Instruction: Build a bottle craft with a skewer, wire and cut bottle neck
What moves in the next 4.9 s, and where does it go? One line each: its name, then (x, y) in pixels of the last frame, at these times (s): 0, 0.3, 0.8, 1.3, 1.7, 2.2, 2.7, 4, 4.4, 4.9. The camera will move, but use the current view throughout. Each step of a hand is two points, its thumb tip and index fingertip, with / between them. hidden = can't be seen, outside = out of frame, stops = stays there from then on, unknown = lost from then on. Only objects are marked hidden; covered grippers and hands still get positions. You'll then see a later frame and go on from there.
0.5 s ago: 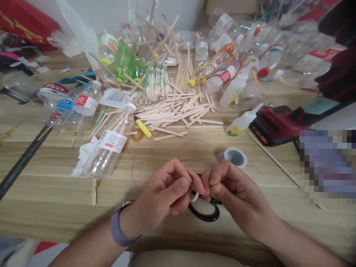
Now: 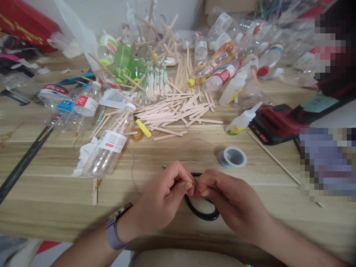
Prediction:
white plastic bottle-neck ring: (193, 189) (193, 185) (193, 180) (192, 170) (193, 170) (191, 174) (195, 174) hidden hidden hidden
left hand: (191, 180)/(190, 190) (190, 178)/(188, 189) (192, 172)/(187, 180) (196, 177)/(193, 184) (196, 182)/(196, 185) (193, 182)/(198, 183) (193, 181)/(196, 177) (190, 181)/(194, 187) stops
right hand: (201, 185)/(200, 199) (198, 185)/(198, 198) (198, 181)/(205, 182) (199, 180)/(192, 174) (199, 178)/(197, 183) (195, 182)/(199, 184) (196, 183)/(202, 184) (196, 182)/(200, 187) (195, 185)/(200, 190) (194, 183)/(199, 187)

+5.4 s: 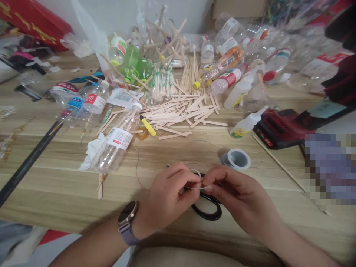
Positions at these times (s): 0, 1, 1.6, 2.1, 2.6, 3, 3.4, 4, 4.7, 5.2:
white plastic bottle-neck ring: (197, 175) (201, 198) (200, 194) (192, 181) (196, 177) (194, 172) (196, 174) (202, 181) (203, 178) (197, 181)
thin piece of metal wire: (138, 180) (138, 179) (139, 178) (138, 179) (138, 181) (138, 181) (139, 179) (139, 179) (139, 178) (147, 170)
left hand: (196, 182)/(201, 187) (199, 184)/(197, 189) (203, 179)/(196, 186) (196, 181)/(196, 179) (195, 182)/(197, 185) (190, 179)/(195, 182) (190, 181)/(195, 185) (193, 182)/(200, 184) (185, 172)/(188, 179) (190, 169)/(187, 178)
right hand: (202, 182)/(205, 189) (203, 182)/(203, 188) (207, 180)/(204, 186) (206, 174)/(207, 185) (205, 177)/(203, 184) (203, 179)/(200, 184) (208, 177)/(204, 188) (206, 177)/(209, 190) (210, 175)/(211, 187) (210, 175)/(211, 186)

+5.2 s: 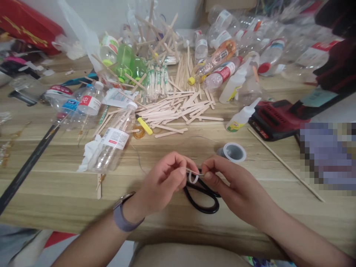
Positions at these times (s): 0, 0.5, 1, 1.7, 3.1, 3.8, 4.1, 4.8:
white plastic bottle-neck ring: (192, 177) (199, 198) (198, 188) (196, 176) (197, 174) (195, 175) (195, 175) (196, 180)
left hand: (185, 165)/(182, 174) (192, 176)/(190, 184) (190, 180)/(189, 187) (189, 165)/(188, 174) (195, 170)/(191, 173) (196, 174)/(191, 175) (196, 174)/(191, 175) (187, 177)/(188, 178)
right hand: (205, 169)/(206, 180) (201, 176)/(202, 184) (194, 177)/(194, 186) (198, 166)/(199, 174) (199, 167)/(195, 167) (200, 171)/(196, 180) (202, 174)/(200, 185) (200, 171)/(192, 171)

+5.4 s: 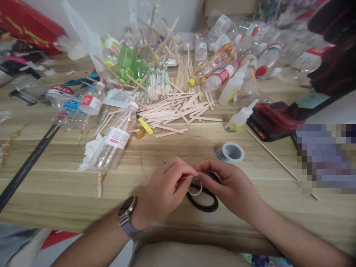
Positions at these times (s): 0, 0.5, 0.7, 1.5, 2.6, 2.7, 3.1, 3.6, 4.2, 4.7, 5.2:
white plastic bottle-neck ring: (195, 187) (188, 177) (190, 175) (193, 183) (189, 189) hidden hidden hidden (187, 175) (193, 176) hidden
left hand: (189, 174)/(195, 178) (183, 161)/(184, 166) (186, 162)/(186, 167) (189, 167)/(189, 174) (193, 165)/(184, 185) (194, 170)/(184, 186) (197, 181)/(188, 196) (198, 183)/(191, 196) (184, 154)/(173, 175) (186, 163)/(181, 184) (190, 167)/(184, 187)
right hand: (197, 172)/(194, 179) (204, 177)/(201, 188) (205, 179)/(202, 188) (206, 184)/(207, 193) (198, 175)/(202, 185) (196, 180)/(199, 188) (197, 188)/(196, 194) (195, 192)/(195, 196) (195, 174)/(191, 168) (192, 177)/(191, 175) (199, 178)/(195, 182)

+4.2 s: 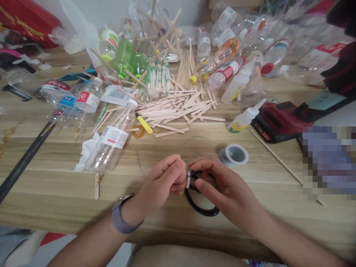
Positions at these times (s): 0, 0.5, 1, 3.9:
left hand: (186, 158)/(173, 179) (188, 167)/(182, 189) (193, 171)/(185, 192) (103, 110)/(104, 109)
right hand: (197, 178)/(192, 171) (194, 181)/(192, 179) (200, 181)/(197, 186) (205, 167)/(192, 166)

